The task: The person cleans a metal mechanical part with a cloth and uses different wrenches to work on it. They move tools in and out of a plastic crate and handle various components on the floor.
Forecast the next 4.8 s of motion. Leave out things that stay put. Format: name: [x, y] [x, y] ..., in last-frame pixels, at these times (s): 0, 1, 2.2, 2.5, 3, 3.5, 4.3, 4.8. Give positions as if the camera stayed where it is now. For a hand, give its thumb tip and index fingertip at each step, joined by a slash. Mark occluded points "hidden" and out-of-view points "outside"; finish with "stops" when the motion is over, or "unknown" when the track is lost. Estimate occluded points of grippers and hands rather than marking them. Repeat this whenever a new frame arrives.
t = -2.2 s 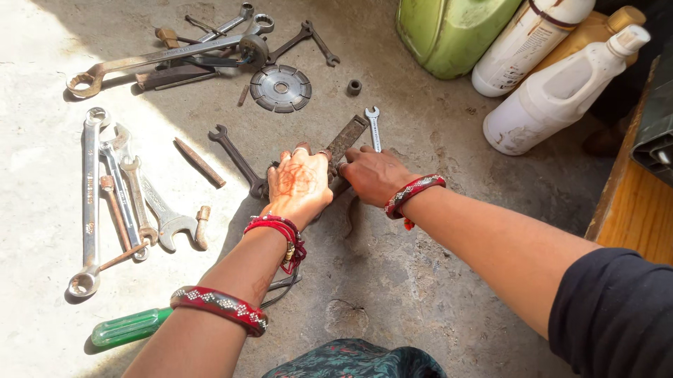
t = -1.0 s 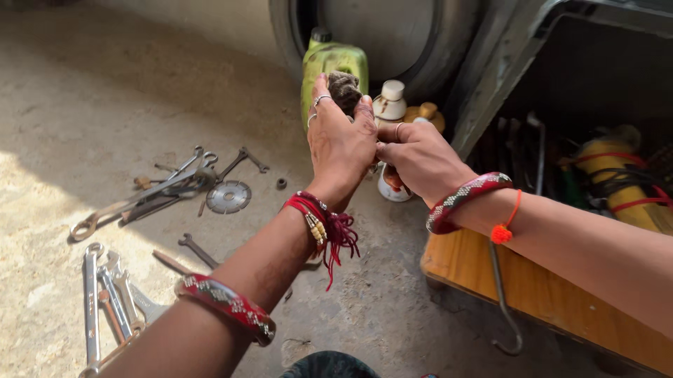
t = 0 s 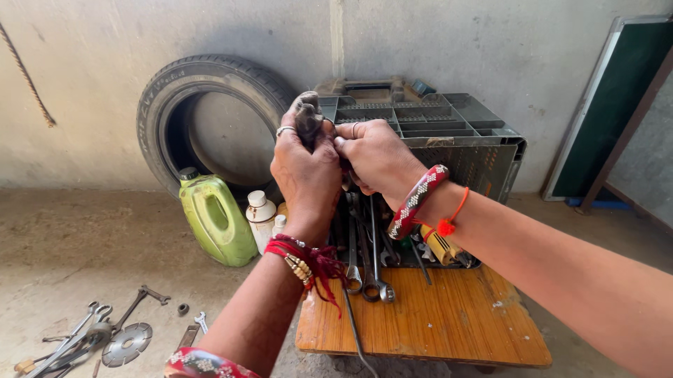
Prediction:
dirty grey patterned cloth: [308, 118] [218, 145] [240, 175] [248, 157] [212, 170] [259, 174] [243, 159] [203, 152]
dark open-ended wrench: [336, 147] [256, 168] [256, 203] [272, 181] [276, 201] [272, 147] [262, 157] [238, 171]
left hand: [323, 123]/[303, 101] [205, 126]/[233, 143] [263, 180]/[242, 160] [275, 172]/[242, 155] [212, 133]/[208, 129] [273, 193]/[256, 155] [248, 172]/[232, 141] [132, 105]/[166, 104]
right hand: [333, 140]/[316, 147] [261, 158]/[264, 161] [250, 143]/[255, 143] [264, 129]/[268, 131] [266, 141]/[267, 142] [293, 95]/[298, 95] [257, 190]/[247, 187] [234, 184]/[217, 153]

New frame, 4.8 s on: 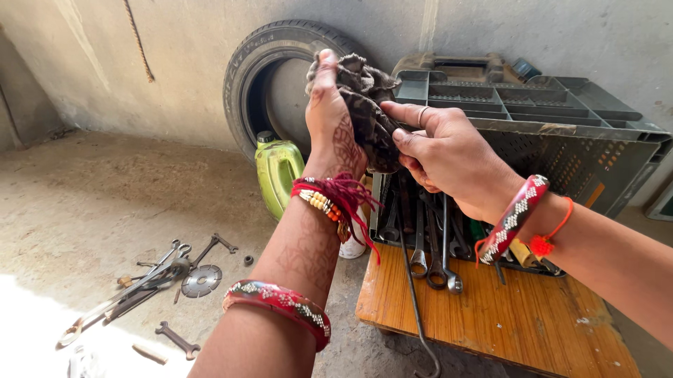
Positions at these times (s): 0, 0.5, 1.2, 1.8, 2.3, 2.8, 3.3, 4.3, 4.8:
dirty grey patterned cloth: [364, 105] [354, 122] [411, 93] [389, 75] [338, 69] [332, 86] [339, 77] [390, 78] [390, 78]
dark open-ended wrench: [397, 126] [384, 122] [434, 130] [423, 126] [388, 128] [377, 128] [391, 127] [421, 112] [429, 86]
left hand: [322, 55]/[345, 57] [326, 63]/[342, 73] [396, 52]/[389, 36] [389, 80]/[378, 52] [330, 58]/[324, 59] [315, 66]/[317, 70] [341, 68]/[323, 66] [390, 89]/[381, 69] [405, 72]/[403, 71]
right hand: [395, 137]/[380, 107] [404, 145]/[376, 109] [418, 106]/[416, 109] [408, 107]/[407, 108] [387, 143]/[358, 113] [402, 151]/[369, 112] [387, 140]/[379, 102] [435, 44]/[400, 109] [448, 37]/[408, 84]

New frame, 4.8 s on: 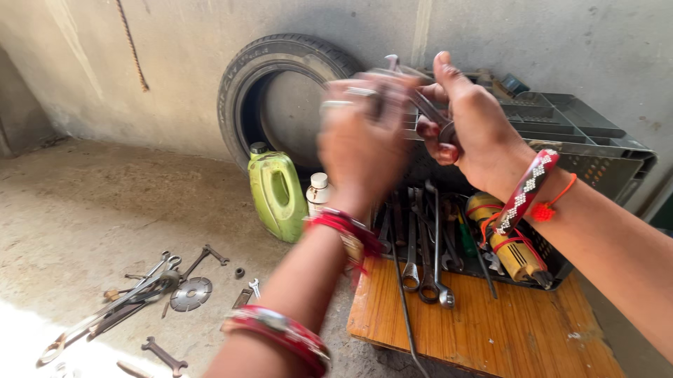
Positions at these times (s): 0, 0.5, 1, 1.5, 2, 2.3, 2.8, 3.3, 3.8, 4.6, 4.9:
dirty grey patterned cloth: [385, 94] [391, 87] [337, 88] [354, 77] [343, 71] [380, 77] [348, 63] [350, 67] stops
dark open-ended wrench: [423, 103] [422, 126] [359, 110] [369, 104] [357, 119] [391, 82] [387, 95] [388, 101] stops
left hand: [399, 90]/[397, 88] [392, 82]/[371, 79] [312, 75]/[309, 86] [341, 50]/[340, 76] [316, 58]/[317, 78] [356, 49]/[351, 76] [360, 54]/[347, 65] [362, 58]/[349, 69] stops
right hand: [441, 56]/[402, 100] [426, 66]/[405, 115] [373, 112]/[375, 127] [380, 115]/[375, 97] [368, 143]/[350, 109] [396, 103]/[386, 106] [379, 125]/[365, 108] [379, 131]/[367, 111] [377, 133]/[366, 113] stops

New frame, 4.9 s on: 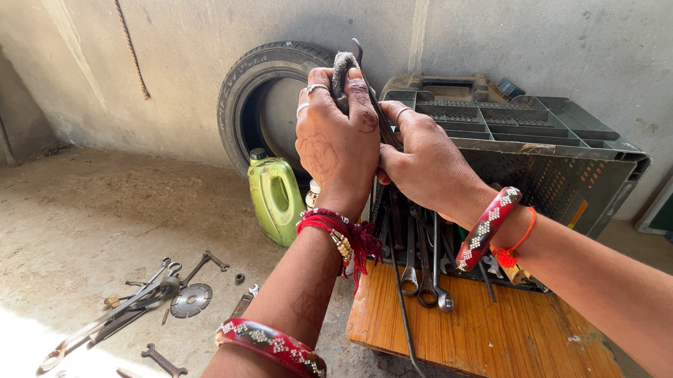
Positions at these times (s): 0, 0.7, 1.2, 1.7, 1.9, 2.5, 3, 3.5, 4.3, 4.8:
dirty grey patterned cloth: [341, 78] [341, 79] [341, 78] [341, 79] [341, 79] [311, 67] [371, 58] [382, 79] [365, 95] [365, 94]
dark open-ended wrench: [377, 110] [377, 111] [377, 111] [377, 111] [377, 111] [346, 109] [392, 115] [391, 118] [388, 116] [380, 118]
left hand: [351, 70]/[341, 82] [351, 71]/[340, 80] [352, 70]/[341, 79] [352, 70]/[341, 81] [351, 71]/[341, 81] [309, 54]/[308, 67] [380, 61]/[357, 36] [377, 100]/[357, 29] [370, 106]/[345, 63] [361, 109]/[342, 67]
right hand: [372, 144]/[364, 122] [373, 145]/[365, 123] [374, 145]/[364, 122] [374, 146]/[365, 122] [376, 146]/[365, 119] [354, 183]/[342, 114] [391, 117]/[368, 92] [408, 106]/[390, 111] [411, 104]/[383, 105] [409, 113]/[380, 112]

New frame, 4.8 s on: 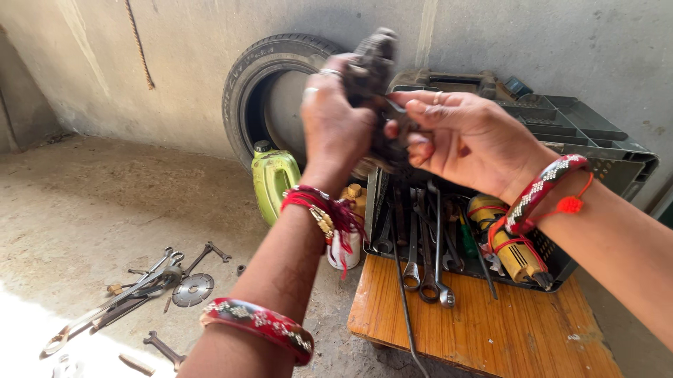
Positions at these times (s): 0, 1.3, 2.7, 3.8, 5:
dirty grey patterned cloth: [373, 86] [365, 87] [356, 94] [405, 84] [387, 71]
dark open-ended wrench: [389, 110] [388, 116] [378, 110] [424, 98] [407, 94]
left hand: [369, 101]/[352, 58] [357, 109]/[345, 63] [351, 109]/[333, 72] [398, 109]/[382, 62] [399, 85]/[365, 48]
right hand: [419, 104]/[389, 104] [410, 106]/[389, 110] [399, 119]/[382, 109] [419, 95]/[414, 88] [415, 95]/[409, 78]

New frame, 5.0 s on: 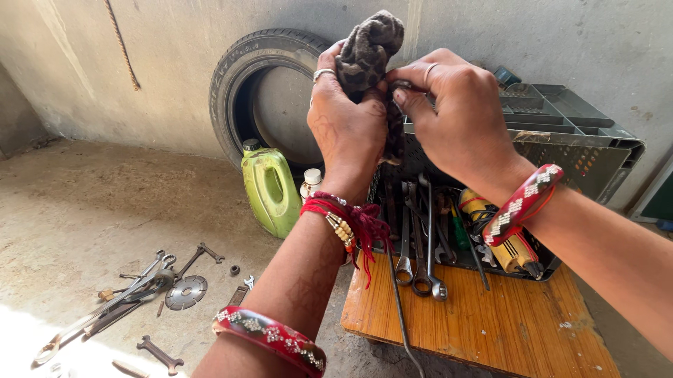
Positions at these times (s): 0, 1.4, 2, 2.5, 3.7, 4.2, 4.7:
dirty grey patterned cloth: [370, 65] [350, 85] [334, 89] [341, 91] [309, 77] [452, 106] [398, 90]
dark open-ended wrench: [391, 88] [367, 96] [351, 97] [357, 97] [383, 61] [398, 95] [413, 128]
left hand: [382, 79]/[347, 42] [352, 91]/[328, 68] [344, 91]/[323, 71] [342, 95]/[326, 69] [320, 60]/[294, 51] [450, 133]/[446, 82] [399, 111]/[377, 69]
right hand: [399, 88]/[392, 72] [389, 108]/[383, 79] [380, 119]/[374, 93] [380, 117]/[375, 90] [447, 58]/[443, 50] [454, 69]/[441, 69] [429, 63]/[384, 84]

